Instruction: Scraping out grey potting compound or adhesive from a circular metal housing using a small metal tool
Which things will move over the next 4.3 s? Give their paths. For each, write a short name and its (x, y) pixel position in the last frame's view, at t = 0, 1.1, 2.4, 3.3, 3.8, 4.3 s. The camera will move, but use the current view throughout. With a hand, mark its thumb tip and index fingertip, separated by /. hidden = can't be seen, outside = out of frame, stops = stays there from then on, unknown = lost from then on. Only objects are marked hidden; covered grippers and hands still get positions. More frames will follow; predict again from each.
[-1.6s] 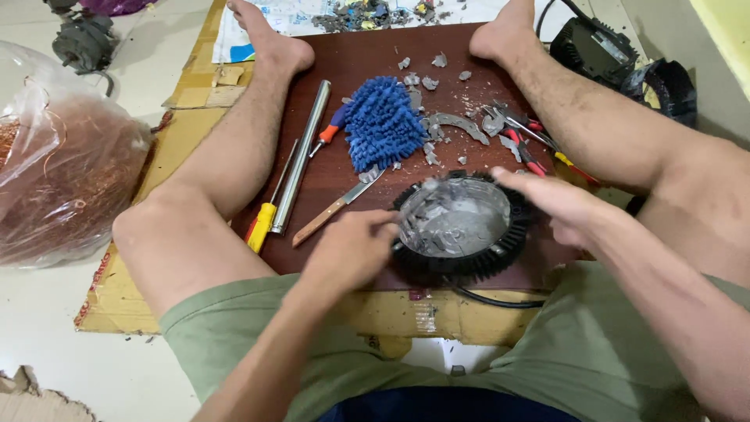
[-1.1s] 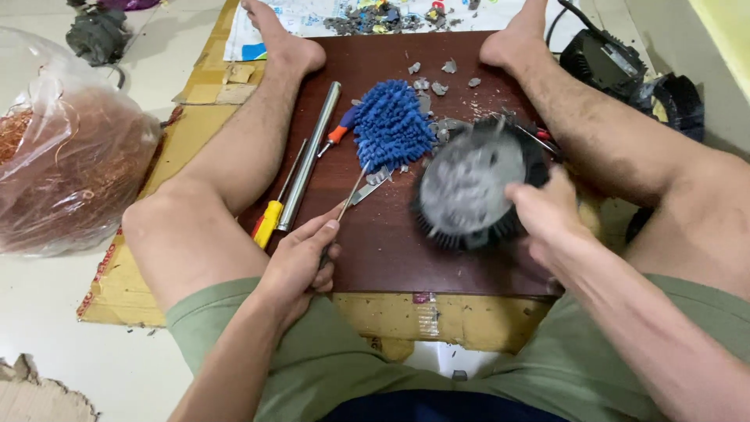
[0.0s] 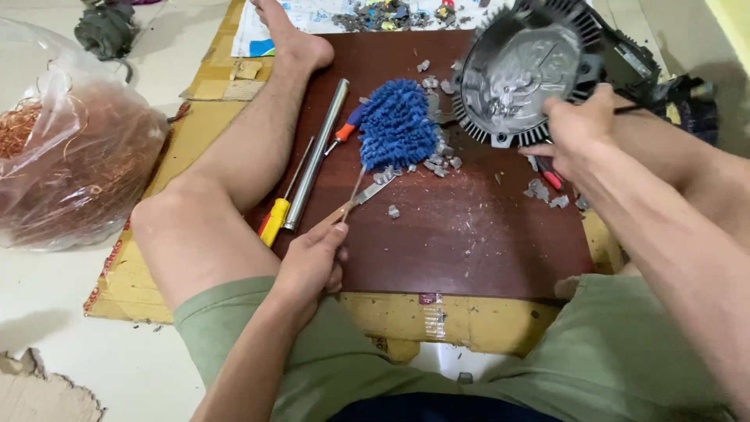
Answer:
round black finned metal housing: (527, 73) (526, 249) (509, 265) stops
blue microfiber mitt: (397, 123) (397, 123) (397, 169) (488, 155) (520, 168) (557, 181)
wooden-handled knife: (355, 202) (377, 185) (320, 190) (345, 196) (348, 196) (354, 196)
thin screwdriver with dark blue handle: (349, 205) (383, 184) (324, 200) (345, 196) (347, 196) (353, 196)
grey potting compound scraps: (441, 141) (441, 141) (441, 141) (445, 122) (451, 128) (451, 128)
left hand: (343, 225)/(349, 237) (379, 203)/(379, 203) (341, 216)/(335, 222) (353, 222)/(352, 238) stops
right hand: (548, 110)/(584, 85) (543, 221)/(555, 223) (399, 185)/(377, 183) (509, 154)/(504, 148) (525, 191)/(534, 185) (575, 207)/(583, 203)

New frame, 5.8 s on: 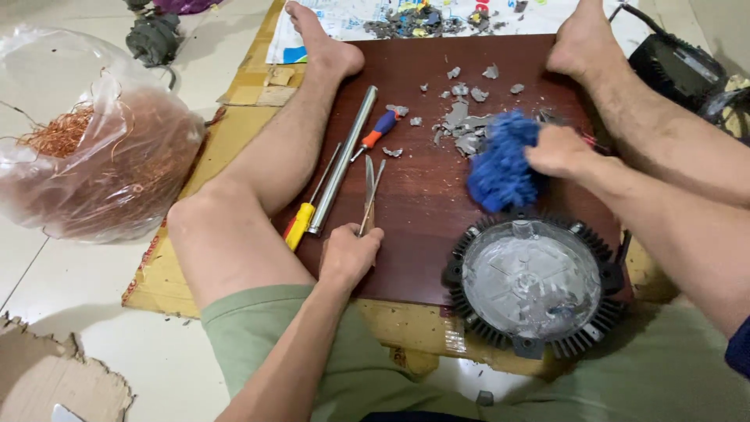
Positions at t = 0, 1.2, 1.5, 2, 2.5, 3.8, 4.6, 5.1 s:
round black finned metal housing: (531, 282) (531, 282) (531, 282) (531, 282) (531, 282) (544, 187) (546, 202) (552, 223)
blue microfiber mitt: (506, 162) (516, 176) (535, 173) (508, 156) (613, 156) (582, 100) stops
thin screwdriver with dark blue handle: (370, 206) (377, 206) (379, 204) (376, 205) (383, 204) (420, 219) (493, 252) (479, 276)
red and black pliers: (588, 140) (615, 143) (627, 136) stops
left hand: (375, 235)/(374, 243) (379, 234)/(375, 239) (380, 236)/(377, 241) (380, 236)/(377, 242) (384, 236)/(383, 244) (411, 242)/(414, 234) (466, 277)/(473, 279) (450, 310)/(463, 302)
right hand: (522, 147)/(542, 149) (546, 187)/(562, 159) (560, 180)/(589, 152) (530, 141)/(542, 141) (607, 165)/(628, 156) (592, 166)/(614, 155) (564, 145)/(583, 150) (577, 157)/(600, 149)

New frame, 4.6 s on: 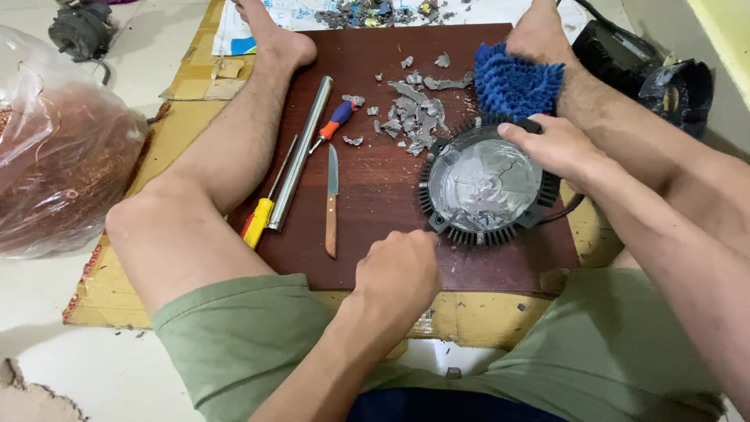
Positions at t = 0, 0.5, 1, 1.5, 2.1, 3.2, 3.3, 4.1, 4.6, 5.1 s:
round black finned metal housing: (489, 181) (492, 198) (496, 198) stops
thin screwdriver with dark blue handle: (443, 232) (432, 256) (452, 234) (439, 225) hidden hidden hidden (476, 186) (469, 185) (457, 201)
left hand: (419, 258)/(427, 260) (405, 291)/(418, 282) (445, 266)/(453, 258) (436, 264)/(435, 243) (443, 245)/(435, 241) (441, 233)/(443, 222) (443, 236)/(444, 222) (465, 223)/(467, 216) (450, 223)/(455, 208) (421, 247)/(430, 248)
right hand: (503, 127)/(522, 132) (512, 135)/(533, 129) (531, 142)/(537, 140) (541, 142)/(549, 136) (537, 141)/(540, 137) (537, 143)/(542, 137) stops

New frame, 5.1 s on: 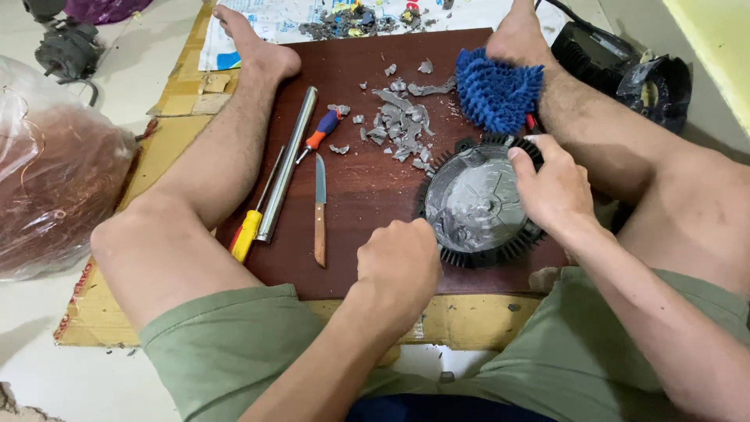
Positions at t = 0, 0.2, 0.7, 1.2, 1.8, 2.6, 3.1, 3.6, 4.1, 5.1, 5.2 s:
round black finned metal housing: (484, 200) (483, 198) (486, 199) (483, 199) (478, 204) (466, 202) (465, 202) (457, 201) (459, 209) (448, 216) (449, 214)
thin screwdriver with dark blue handle: (445, 204) (441, 211) (431, 229) hidden hidden hidden (381, 226) (393, 223) hidden hidden hidden
left hand: (406, 254)/(416, 254) (413, 250)/(420, 256) (431, 267)/(427, 239) (424, 251)/(425, 235) (406, 259)/(413, 260) (382, 257)/(379, 262) (377, 263)/(382, 258) (382, 257)/(387, 255) (358, 255)/(370, 253) (388, 266)/(393, 262) (377, 258)/(381, 256)
right hand: (518, 150)/(526, 142) (519, 149)/(526, 141) (519, 148)/(529, 142) (516, 147)/(524, 140) (514, 151)/(523, 144) (474, 151)/(472, 133) (475, 150)/(476, 134) (471, 149)/(472, 134) (476, 154)/(478, 147) (462, 163)/(463, 157) (468, 160)/(470, 154)

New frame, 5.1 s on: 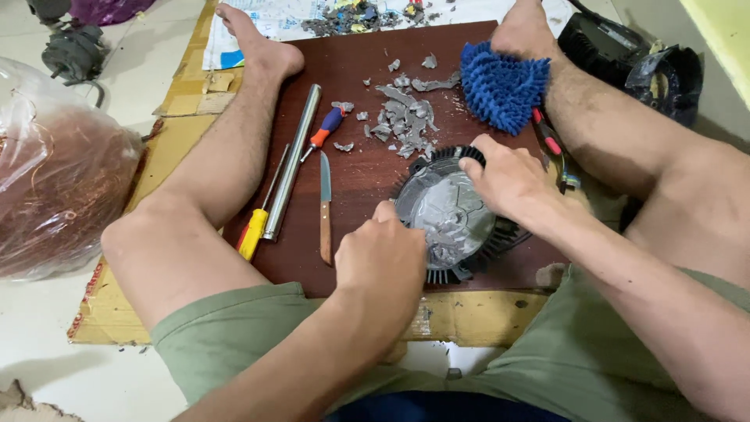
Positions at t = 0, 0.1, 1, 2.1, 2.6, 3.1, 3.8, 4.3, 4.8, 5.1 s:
round black finned metal housing: (455, 215) (456, 212) (465, 185) (472, 172) (482, 162) (465, 167) (449, 174) (446, 170) (436, 176) (436, 176)
wooden-handled knife: (326, 207) (326, 207) (326, 207) (326, 207) (325, 196) (408, 197) (410, 235) (404, 201) (408, 206) (410, 213)
thin screwdriver with dark blue handle: hidden hidden (407, 236) (322, 220) (367, 198) stops
left hand: (395, 266)/(400, 261) (384, 257)/(388, 255) (407, 266)/(412, 252) (333, 248)/(329, 242) (328, 206)/(318, 206) (384, 222)/(395, 204) (394, 250)/(401, 245) (385, 214)/(383, 217) (388, 215)/(386, 224) (391, 218)/(388, 237)
right hand: (469, 161)/(470, 155) (475, 159)/(477, 152) (507, 155)/(511, 133) (490, 152)/(520, 145) (508, 174)/(549, 145) (502, 167)/(512, 102) (489, 174)/(487, 110) (482, 173)/(478, 108) (474, 180)/(465, 115) (473, 182)/(463, 118)

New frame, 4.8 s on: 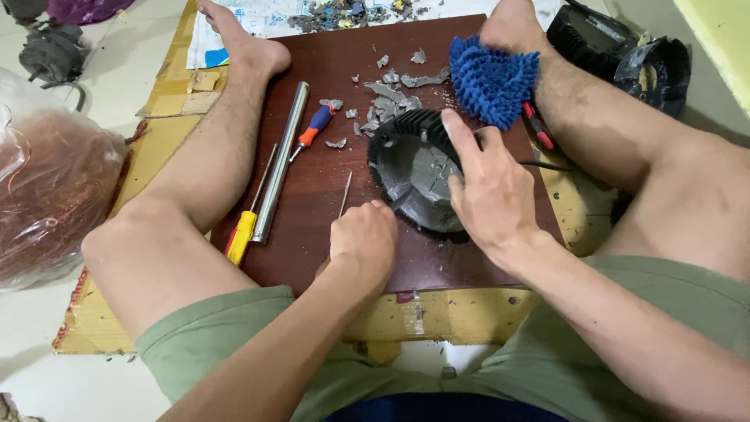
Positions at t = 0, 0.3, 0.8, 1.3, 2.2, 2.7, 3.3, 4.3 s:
wooden-handled knife: (393, 207) (395, 214) (402, 227) hidden hidden hidden hidden hidden
left hand: (376, 215)/(374, 224) (379, 218)/(377, 237) (393, 245)/(387, 247) (381, 213)/(379, 223) (378, 216)/(375, 226) (390, 220)/(382, 226) (426, 242)/(415, 264) (371, 220)/(372, 227)

